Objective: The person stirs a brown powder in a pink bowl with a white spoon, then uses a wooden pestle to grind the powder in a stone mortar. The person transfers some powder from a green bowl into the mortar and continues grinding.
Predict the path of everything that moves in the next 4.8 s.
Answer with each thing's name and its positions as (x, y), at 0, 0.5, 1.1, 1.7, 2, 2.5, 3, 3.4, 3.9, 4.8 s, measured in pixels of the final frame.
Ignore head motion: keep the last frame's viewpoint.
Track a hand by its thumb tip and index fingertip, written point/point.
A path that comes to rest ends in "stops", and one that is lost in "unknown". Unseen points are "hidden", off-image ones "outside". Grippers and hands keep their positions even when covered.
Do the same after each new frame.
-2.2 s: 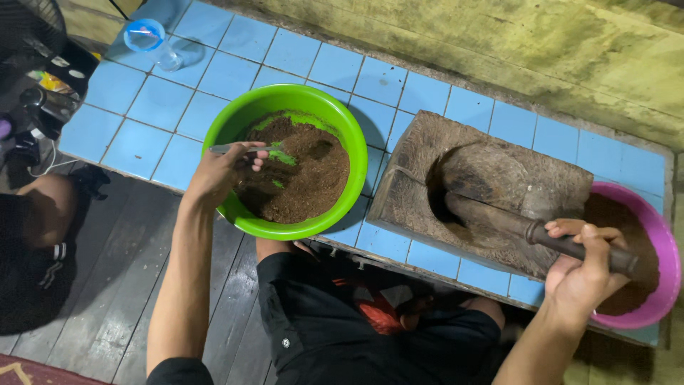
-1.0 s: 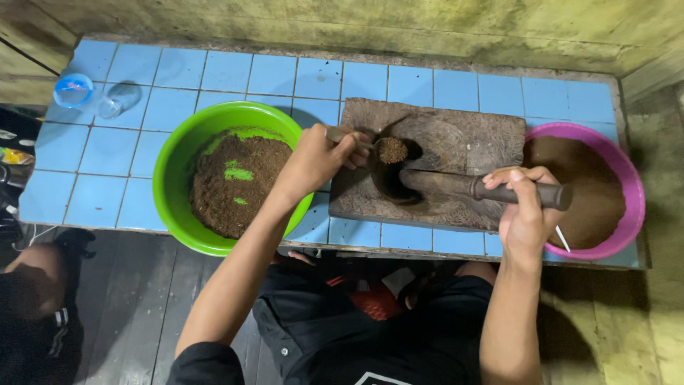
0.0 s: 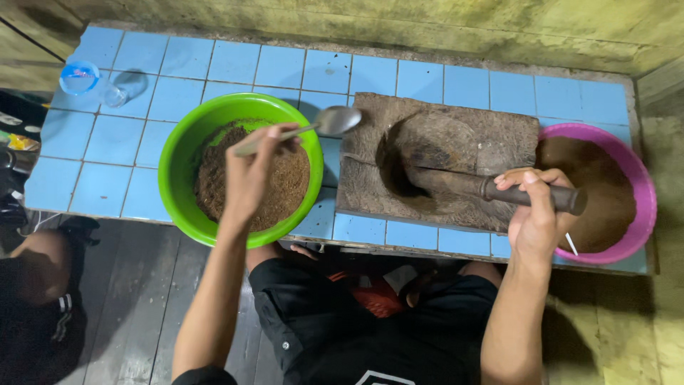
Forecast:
metal spoon: (301, 129) (209, 153) (223, 155) (242, 183) (242, 174) (232, 168) (223, 162) (218, 160) (218, 149) (350, 134)
left hand: (279, 132)/(297, 128) (194, 151)/(207, 149) (210, 161)/(220, 156) (237, 178)/(252, 181) (236, 165)/(252, 172) (215, 163)/(238, 165) (200, 158)/(223, 157) (196, 157)/(220, 156) (194, 146)/(220, 146) (336, 134)/(349, 141)

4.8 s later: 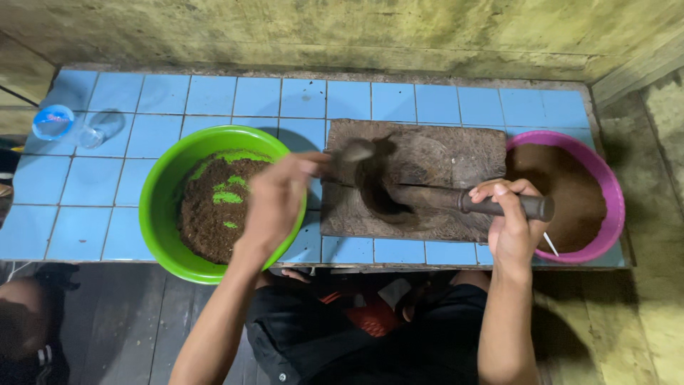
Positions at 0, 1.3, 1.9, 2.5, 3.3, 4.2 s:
metal spoon: (326, 163) (225, 198) (215, 189) (195, 190) (191, 196) (317, 156)
left hand: (312, 164)/(326, 169) (217, 193)/(231, 195) (196, 188)/(215, 187) (176, 191)/(196, 188) (174, 193)/(192, 192) (300, 153)/(319, 150)

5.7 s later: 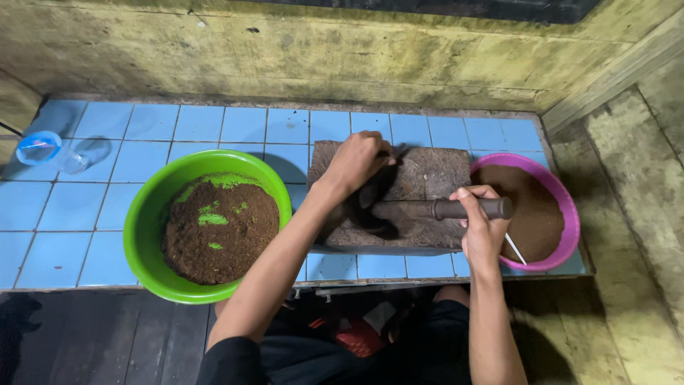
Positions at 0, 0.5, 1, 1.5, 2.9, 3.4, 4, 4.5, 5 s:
metal spoon: (389, 158) (387, 153) (390, 166) (390, 166) (396, 152) (423, 187) (427, 186) stops
dark wooden pestle: (439, 209) (438, 210) (439, 208) (425, 195) (381, 177) (349, 186) (366, 195) (377, 193) (384, 193)
left hand: (388, 162)/(388, 158) (382, 154)/(381, 145) (371, 155)/(377, 144) (343, 165)/(347, 156) (392, 174)/(388, 157) (372, 168)/(367, 189) (398, 181)/(380, 202) (404, 175)/(394, 196) (415, 179)/(398, 194)
right hand: (459, 188)/(459, 198) (459, 190)/(458, 200) (448, 194)/(460, 194) (428, 209)/(447, 186) (392, 156)/(396, 151) (439, 171)/(429, 172) (437, 174)/(434, 178) stops

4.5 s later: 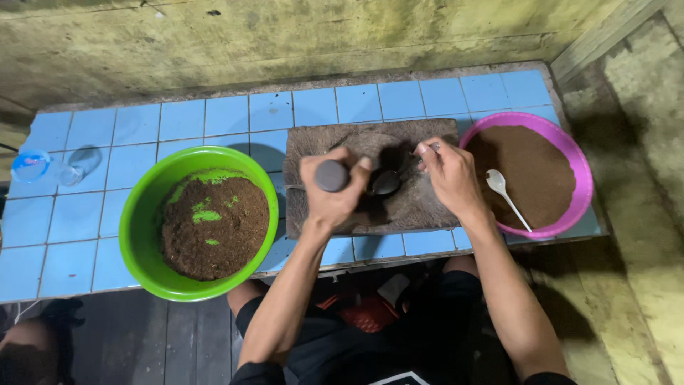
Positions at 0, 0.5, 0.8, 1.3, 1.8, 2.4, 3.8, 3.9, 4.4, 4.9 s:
metal spoon: (406, 166) (406, 169) (408, 168) (407, 167) (407, 165) (424, 146) (441, 135) stops
dark wooden pestle: (340, 182) (350, 180) (320, 187) (349, 210) (326, 209) (346, 206) (352, 194) (348, 199) stops
left hand: (367, 160)/(359, 183) (380, 162)/(366, 179) (345, 159)/(338, 185) (382, 194)/(365, 212) (346, 177)/(338, 209) (376, 177)/(362, 210) (370, 174)/(366, 198) (365, 176)/(364, 201) (375, 176)/(371, 199) (371, 179)/(368, 203)
right hand: (422, 147)/(417, 157) (419, 147)/(416, 159) (421, 146)/(418, 158) (417, 148)/(414, 158) (423, 143)/(416, 155) (456, 128)/(439, 139) stops

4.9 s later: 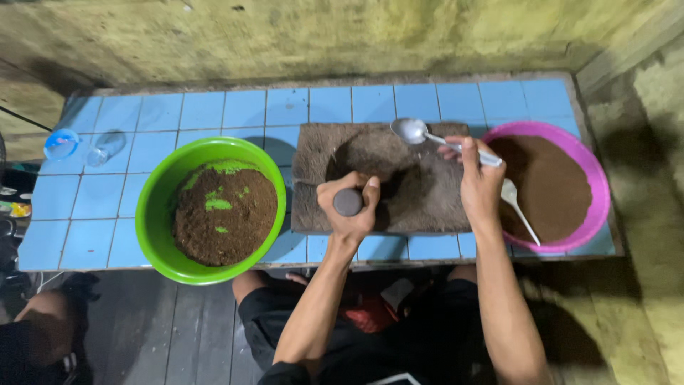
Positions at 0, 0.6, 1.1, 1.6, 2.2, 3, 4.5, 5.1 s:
dark wooden pestle: (352, 199) (349, 204) (347, 209) (346, 201) (342, 207) (357, 195) (350, 215) (355, 221)
left hand: (372, 179)/(368, 203) (371, 179)/(368, 207) (368, 185)/(362, 213) (371, 176)/(374, 198) (365, 181)/(361, 210) (378, 175)/(368, 199) (376, 198)/(366, 226) (381, 204)/(366, 236)

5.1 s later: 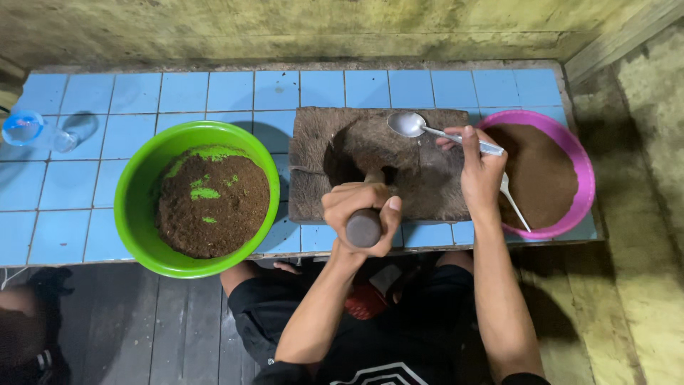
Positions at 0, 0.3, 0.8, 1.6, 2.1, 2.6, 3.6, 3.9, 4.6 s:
dark wooden pestle: (367, 210) (368, 196) (376, 199) (355, 191) (344, 203) (356, 184) (357, 199) (360, 206) (370, 195)
left hand: (395, 192)/(378, 225) (389, 176)/(377, 202) (400, 182)/(387, 206) (381, 170)/(369, 200) (375, 183)/(360, 214) (378, 164)/(372, 191) (380, 178)/(369, 203) (393, 191)/(375, 224) (396, 180)/(385, 203)

